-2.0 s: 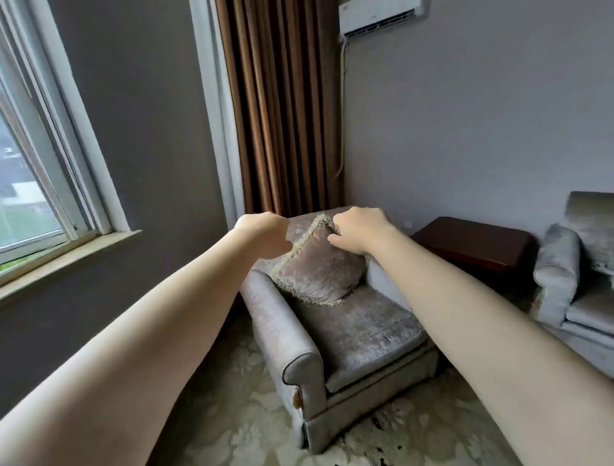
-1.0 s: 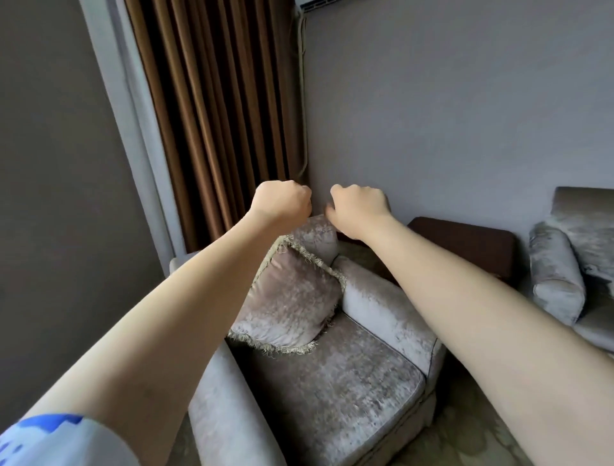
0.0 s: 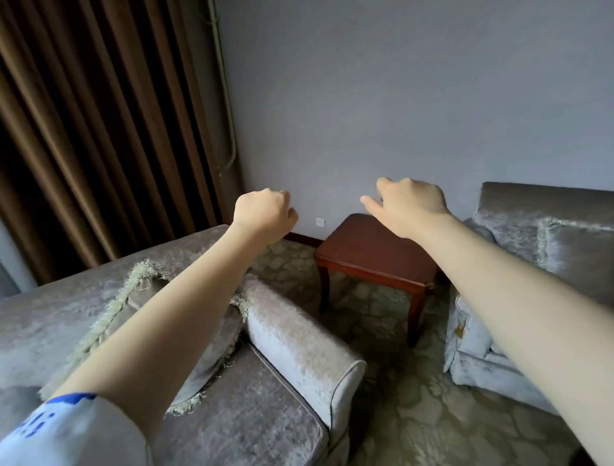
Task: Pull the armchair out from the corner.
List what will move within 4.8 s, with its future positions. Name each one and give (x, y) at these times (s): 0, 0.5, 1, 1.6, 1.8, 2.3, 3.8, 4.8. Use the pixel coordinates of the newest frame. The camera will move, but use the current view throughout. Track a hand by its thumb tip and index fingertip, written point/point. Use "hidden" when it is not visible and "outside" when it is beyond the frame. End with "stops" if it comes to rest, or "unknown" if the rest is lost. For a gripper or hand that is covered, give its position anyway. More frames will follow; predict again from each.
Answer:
left hand: (286, 206)/(275, 210) (340, 169)/(329, 172) (355, 150)/(349, 154) (328, 161)/(327, 164) (298, 163)/(298, 166) (226, 166)/(222, 170) (116, 211)/(118, 215) (113, 273)/(117, 278)
right hand: (366, 191)/(390, 195) (406, 164)/(422, 166) (399, 140)/(408, 143) (347, 153)/(352, 152) (315, 156)/(319, 156) (238, 162)/(242, 162) (114, 203)/(106, 205) (98, 265)/(86, 271)

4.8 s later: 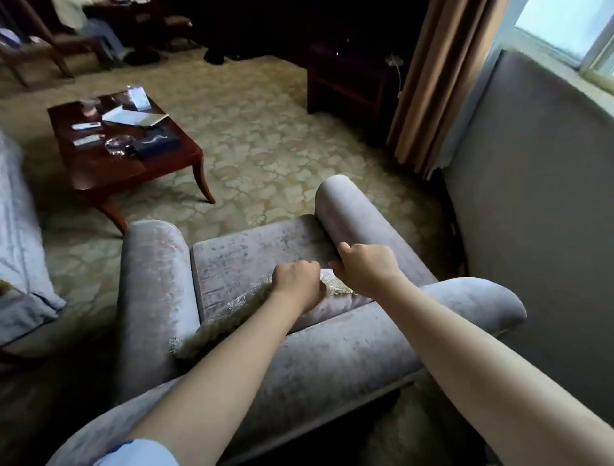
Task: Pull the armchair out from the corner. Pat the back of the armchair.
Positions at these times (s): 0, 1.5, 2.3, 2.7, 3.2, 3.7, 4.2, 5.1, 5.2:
grey velvet armchair: (283, 322) (293, 315) (297, 309) stops
left hand: (319, 276)/(311, 268) (329, 334)/(315, 338) (378, 305)/(358, 309) (333, 311)/(324, 312) (308, 326)/(300, 327) (300, 326)/(297, 335) (312, 317)/(299, 324) (319, 341)/(298, 333) (321, 342)/(303, 338)
right hand: (331, 256)/(347, 255) (362, 334)/(369, 326) (381, 291)/(387, 291) (344, 301)/(341, 304) (316, 316)/(319, 315) (315, 316)/(318, 318) (315, 317)/(312, 309) (332, 341)/(338, 333) (332, 342)/(338, 337)

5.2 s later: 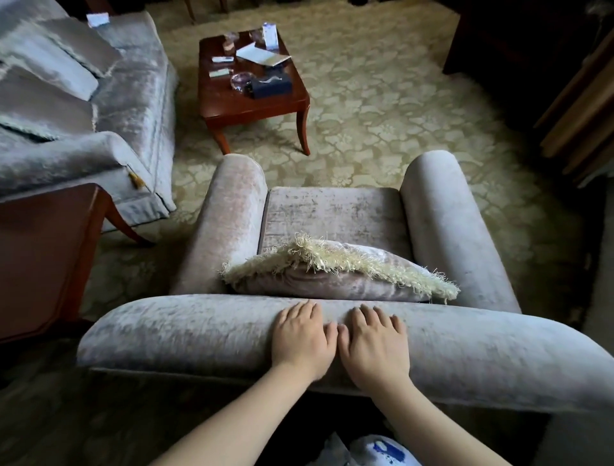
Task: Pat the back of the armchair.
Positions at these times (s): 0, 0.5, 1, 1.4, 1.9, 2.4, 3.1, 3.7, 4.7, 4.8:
left hand: (333, 323)/(320, 311) (332, 325)/(322, 326) (338, 309)/(323, 310) (331, 264)/(322, 266) (328, 264)/(320, 264) (332, 233)/(322, 238) (332, 238)/(323, 237) (329, 235)/(322, 237) (354, 186)/(344, 193) (359, 189)/(351, 195)
right hand: (343, 327)/(356, 325) (341, 324)/(352, 329) (347, 308)/(358, 311) (343, 267)/(354, 272) (340, 268)/(351, 276) (342, 237)/(354, 246) (345, 237)/(353, 246) (343, 235)/(352, 242) (364, 185)/(371, 192) (370, 187)/(376, 194)

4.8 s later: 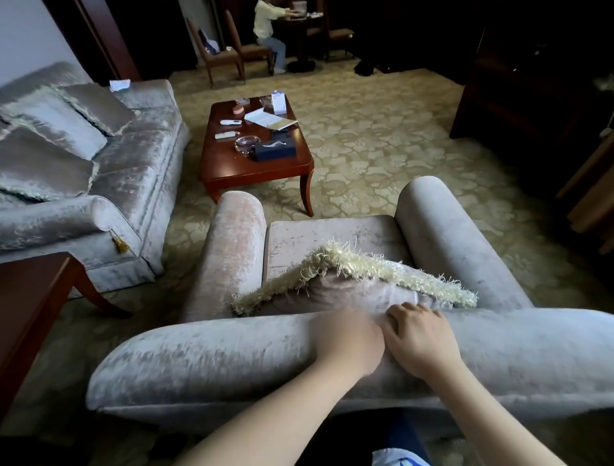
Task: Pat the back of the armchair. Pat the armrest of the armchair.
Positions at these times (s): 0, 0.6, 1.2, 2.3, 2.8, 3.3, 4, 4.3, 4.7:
left hand: (368, 322)/(356, 322) (323, 320)/(305, 322) (298, 343)/(273, 325) (509, 287)/(486, 274) (528, 277)/(497, 265) (501, 234)/(472, 231) (434, 193)/(417, 199) (452, 208)/(437, 220) (440, 226)/(427, 241)
right hand: (383, 320)/(392, 326) (350, 315)/(362, 316) (312, 338)/(326, 318) (497, 267)/(499, 264) (588, 224)/(573, 212) (532, 182)/(517, 173) (431, 167)/(415, 165) (432, 183)/(419, 183) (427, 211)/(416, 213)

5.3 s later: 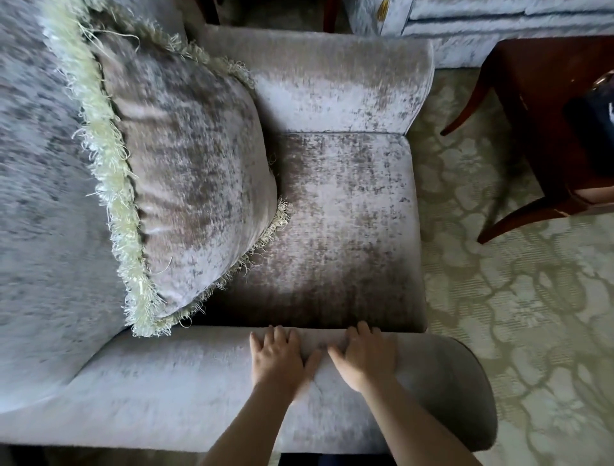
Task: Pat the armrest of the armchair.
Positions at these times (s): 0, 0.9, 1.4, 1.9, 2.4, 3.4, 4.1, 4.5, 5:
left hand: (316, 347)/(290, 332) (358, 296)/(336, 310) (318, 308)/(302, 302) (257, 299)/(249, 310) (251, 310)/(250, 304) (240, 315)/(232, 309) (316, 308)/(291, 309) stops
right hand: (330, 342)/(350, 340) (368, 292)/(381, 303) (331, 306)/(343, 304) (268, 305)/(278, 309) (265, 304)/(275, 319) (267, 298)/(278, 307) (362, 306)/(370, 299) (364, 307)/(372, 303) (368, 306)/(372, 307)

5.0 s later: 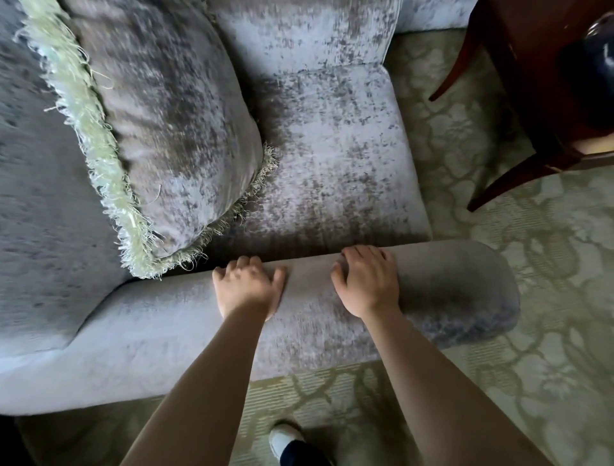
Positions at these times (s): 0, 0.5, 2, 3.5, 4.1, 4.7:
left hand: (279, 266)/(258, 274) (281, 265)/(260, 275) (298, 293)/(273, 282) (421, 192)/(409, 211) (435, 183)/(416, 196) (217, 106)/(176, 59)
right hand: (339, 261)/(345, 265) (338, 263)/(347, 266) (403, 271)/(414, 257) (448, 180)/(447, 184) (464, 187)/(457, 189) (332, 153)/(344, 167)

